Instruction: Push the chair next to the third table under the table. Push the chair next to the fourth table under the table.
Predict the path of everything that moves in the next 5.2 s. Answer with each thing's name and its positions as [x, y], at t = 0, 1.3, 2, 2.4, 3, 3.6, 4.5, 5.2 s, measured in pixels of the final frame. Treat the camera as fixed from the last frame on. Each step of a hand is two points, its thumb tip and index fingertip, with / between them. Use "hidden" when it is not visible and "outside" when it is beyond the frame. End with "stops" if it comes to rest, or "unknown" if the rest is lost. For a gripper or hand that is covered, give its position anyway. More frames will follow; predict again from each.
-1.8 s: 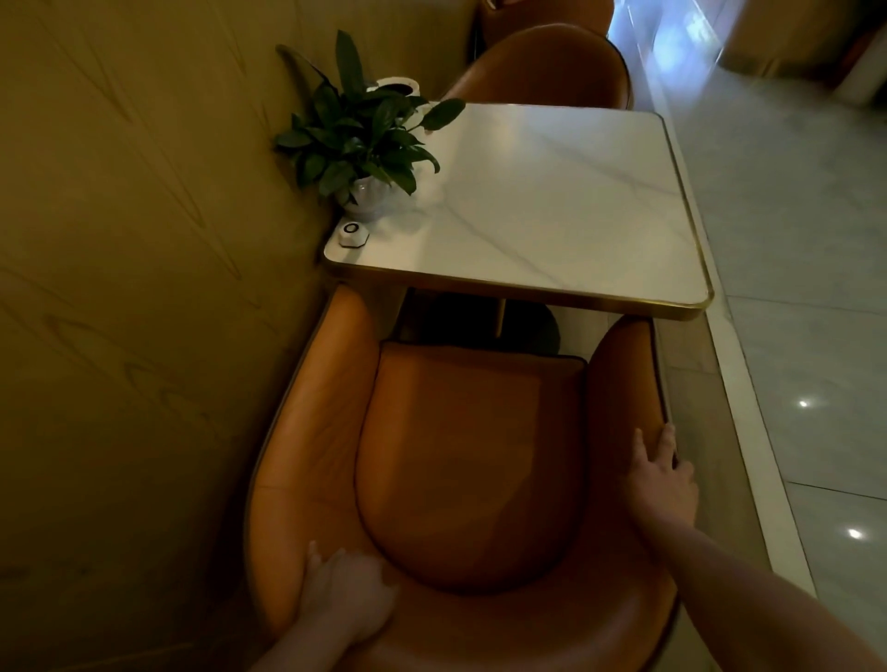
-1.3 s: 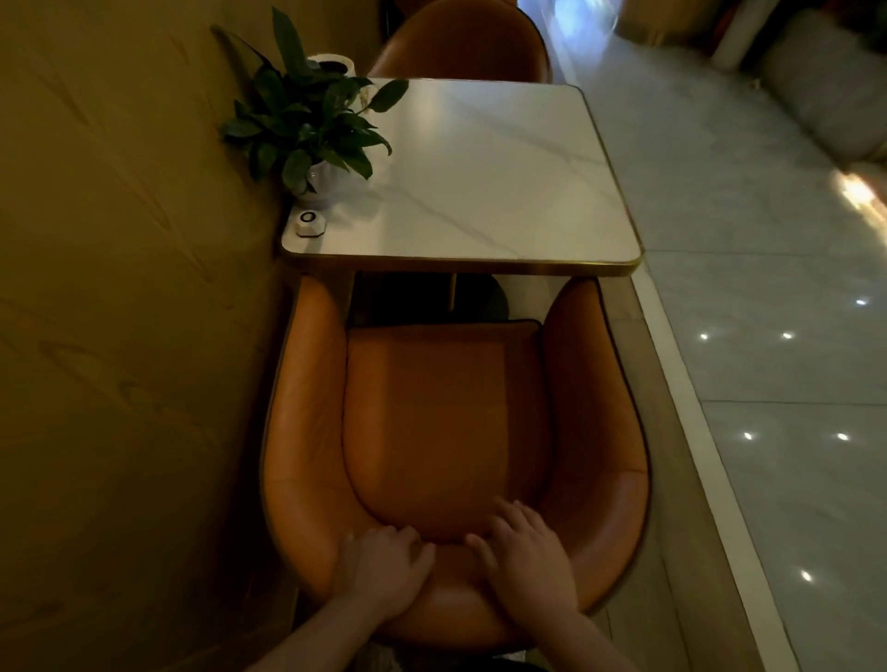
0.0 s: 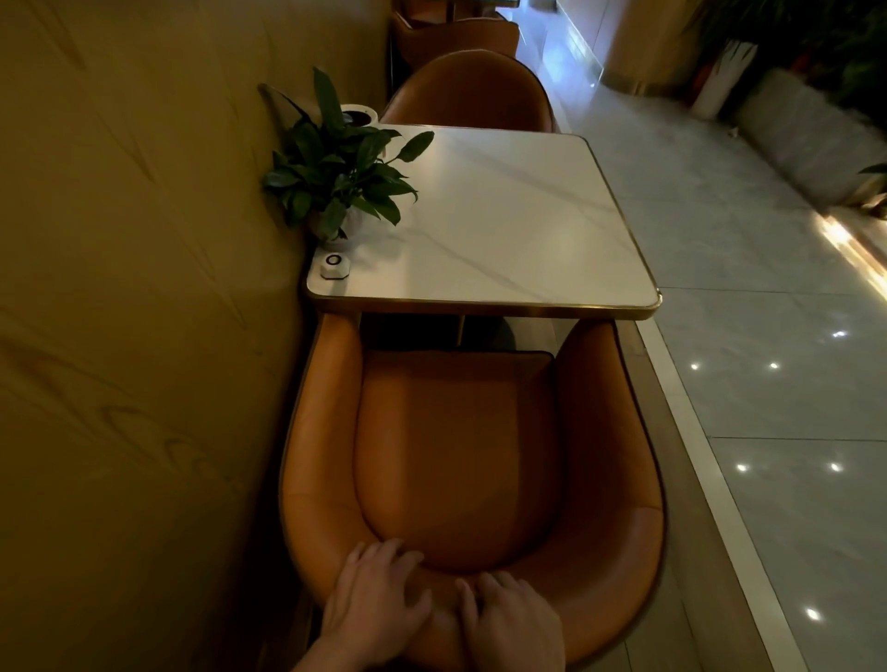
orange leather tub chair: [464, 478] [459, 467] [458, 477] [457, 475] [450, 453] stops
left hand: [431, 589]/[424, 543] [425, 558]/[418, 535] [430, 584]/[417, 553] [430, 583]/[417, 550] [434, 545]/[418, 504] [522, 480]/[489, 443] [662, 410]/[622, 370] [788, 279]/[751, 251]
right hand: [453, 602]/[476, 618] [458, 566]/[472, 551] [470, 589]/[480, 578] [466, 586]/[479, 575] [472, 556]/[488, 556] [573, 466]/[565, 435] [708, 389]/[695, 367] [818, 272]/[802, 258]

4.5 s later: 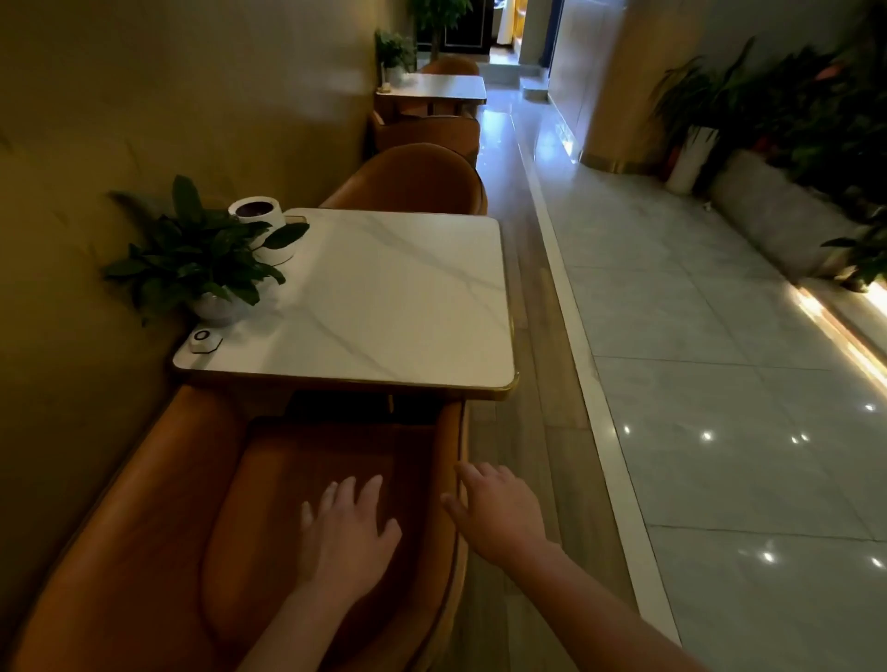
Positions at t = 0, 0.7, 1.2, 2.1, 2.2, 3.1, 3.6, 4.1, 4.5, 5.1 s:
left hand: [396, 508]/[375, 462] [578, 370]/[549, 340] [584, 265]/[561, 247] [569, 176]/[550, 169] [558, 169]/[540, 163] [488, 136]/[471, 136] [457, 139]/[443, 143] [437, 150]/[430, 159] [437, 157]/[437, 168] [440, 162]/[440, 172]
right hand: [440, 488]/[451, 461] [611, 364]/[608, 348] [613, 258]/[613, 249] [584, 167]/[579, 164] [572, 159]/[567, 157] [492, 123]/[485, 125] [448, 131]/[443, 136] [421, 147]/[416, 153] stops

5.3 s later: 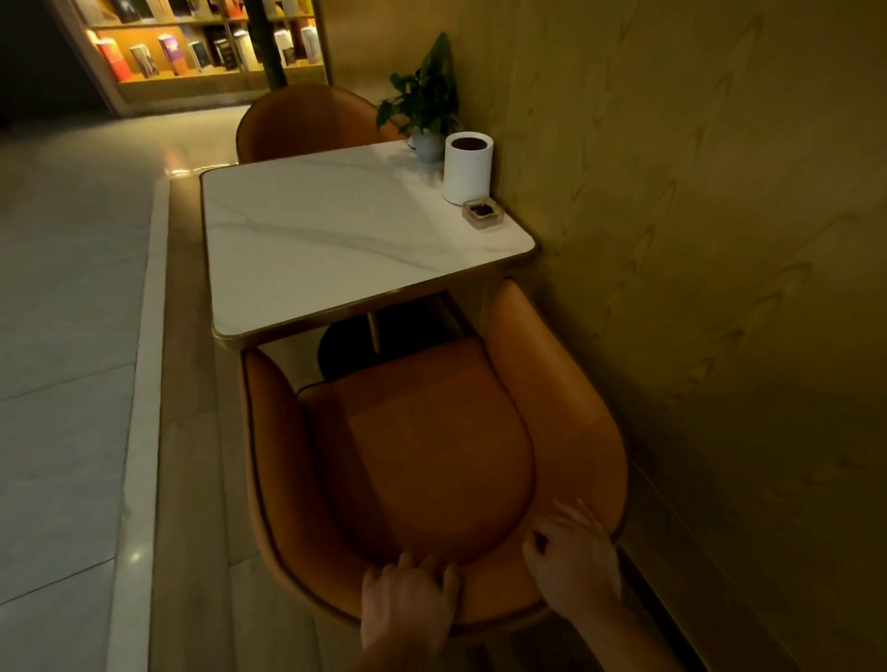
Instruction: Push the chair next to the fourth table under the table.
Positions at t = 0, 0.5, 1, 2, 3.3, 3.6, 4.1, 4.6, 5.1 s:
orange leather tub chair: [430, 454] [428, 464] [438, 445] [447, 417] [448, 411] [448, 413] [454, 405] stops
left hand: [451, 561]/[444, 566] [415, 588]/[405, 572] [446, 549]/[434, 510] [473, 497]/[458, 495] [473, 493]/[462, 492] [475, 486]/[456, 474] [478, 479]/[457, 467] [475, 480]/[457, 468] [473, 487]/[456, 488]
right hand: [525, 528]/[522, 532] [531, 532]/[531, 547] [550, 496]/[551, 488] [542, 444]/[545, 443] [549, 450]/[551, 450] [549, 447]/[552, 442] [551, 439]/[553, 438] [553, 442]/[554, 447] [554, 449]/[553, 463]

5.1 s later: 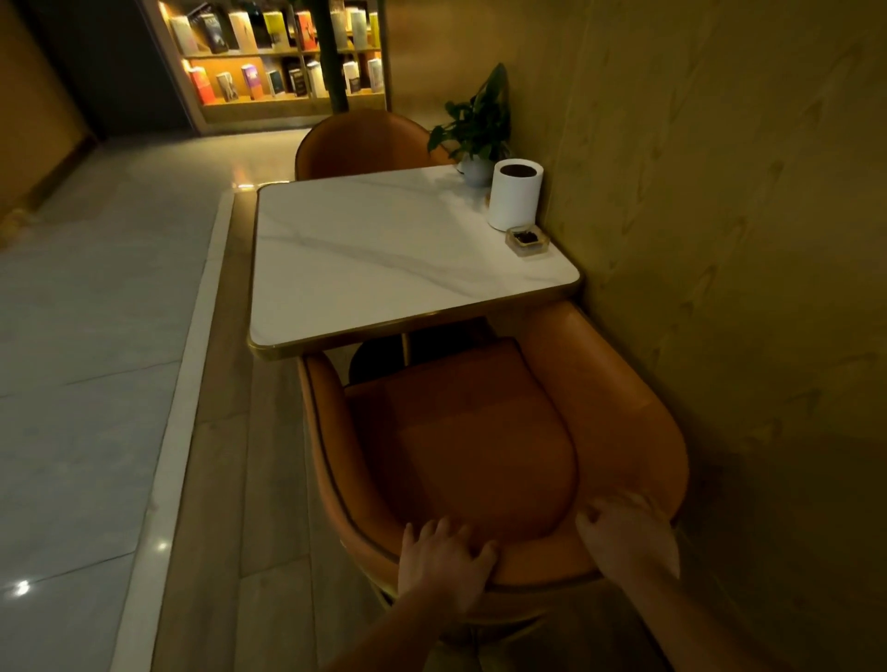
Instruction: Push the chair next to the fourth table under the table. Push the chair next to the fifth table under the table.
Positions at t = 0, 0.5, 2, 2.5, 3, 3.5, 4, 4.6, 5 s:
orange leather tub chair: [482, 448] [481, 448] [435, 486] [435, 486] [435, 486] hidden hidden hidden hidden
left hand: [493, 537]/[473, 533] [492, 524]/[476, 511] [678, 586]/[640, 504] outside unknown
right hand: [587, 504]/[584, 519] [574, 498]/[581, 506] [700, 563]/[724, 533] outside unknown

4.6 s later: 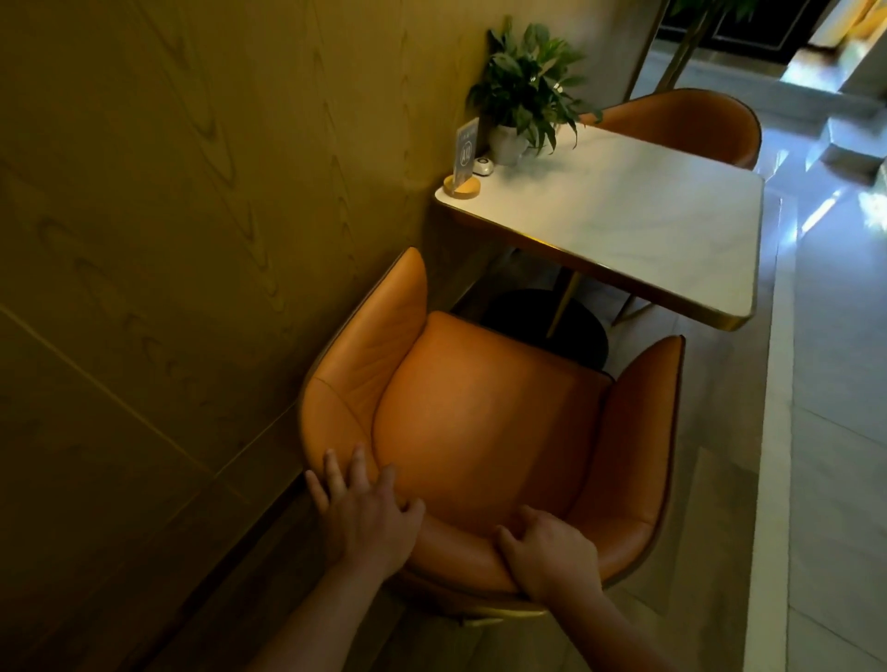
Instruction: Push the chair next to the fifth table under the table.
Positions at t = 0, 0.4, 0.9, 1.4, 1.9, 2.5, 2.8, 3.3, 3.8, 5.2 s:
orange quilted chair with gold base: [488, 430] [489, 422] [482, 413] [481, 394] [482, 383] [479, 374] [482, 371] [483, 371] [484, 377] [482, 379]
left hand: [420, 494]/[396, 456] [412, 470]/[388, 445] [406, 451]/[391, 418] [397, 415]/[382, 383] [395, 393]/[380, 365] [399, 380]/[385, 354] [398, 381]/[388, 361] [396, 382]/[389, 365] [395, 382]/[381, 377] [397, 384]/[394, 369]
right hand: [497, 519]/[513, 528] [497, 495]/[503, 511] [487, 477]/[492, 492] [469, 441]/[477, 455] [468, 419]/[473, 428] [468, 396]/[478, 397] [471, 399]/[479, 399] [467, 405]/[476, 405] [451, 423]/[469, 456] [556, 408]/[561, 416]

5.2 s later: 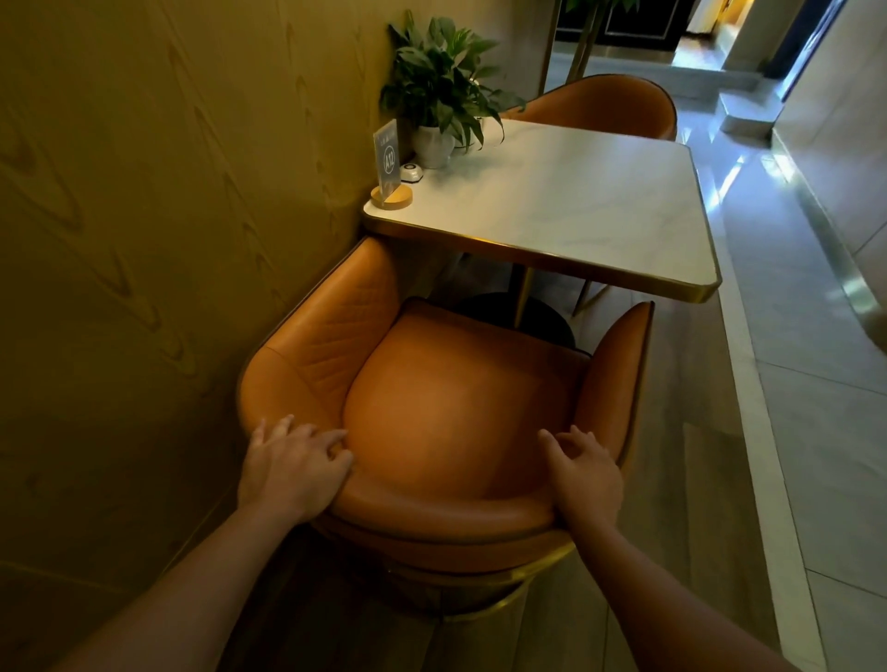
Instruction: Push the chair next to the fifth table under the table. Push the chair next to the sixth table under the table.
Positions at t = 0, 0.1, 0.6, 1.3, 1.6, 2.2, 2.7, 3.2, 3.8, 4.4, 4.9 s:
left hand: [349, 442]/[344, 421] [354, 440]/[348, 420] [360, 436]/[353, 414] [360, 434]/[352, 411] [360, 436]/[344, 408] [432, 580]/[398, 485] [756, 450]/[696, 366] outside outside outside/[873, 66] [789, 76]/[766, 70]
right hand: [545, 430]/[552, 436] [547, 426]/[555, 429] [536, 431]/[555, 432] [541, 422]/[555, 418] [540, 439]/[555, 430] [661, 555]/[656, 498] outside outside outside outside [818, 60]/[811, 64]

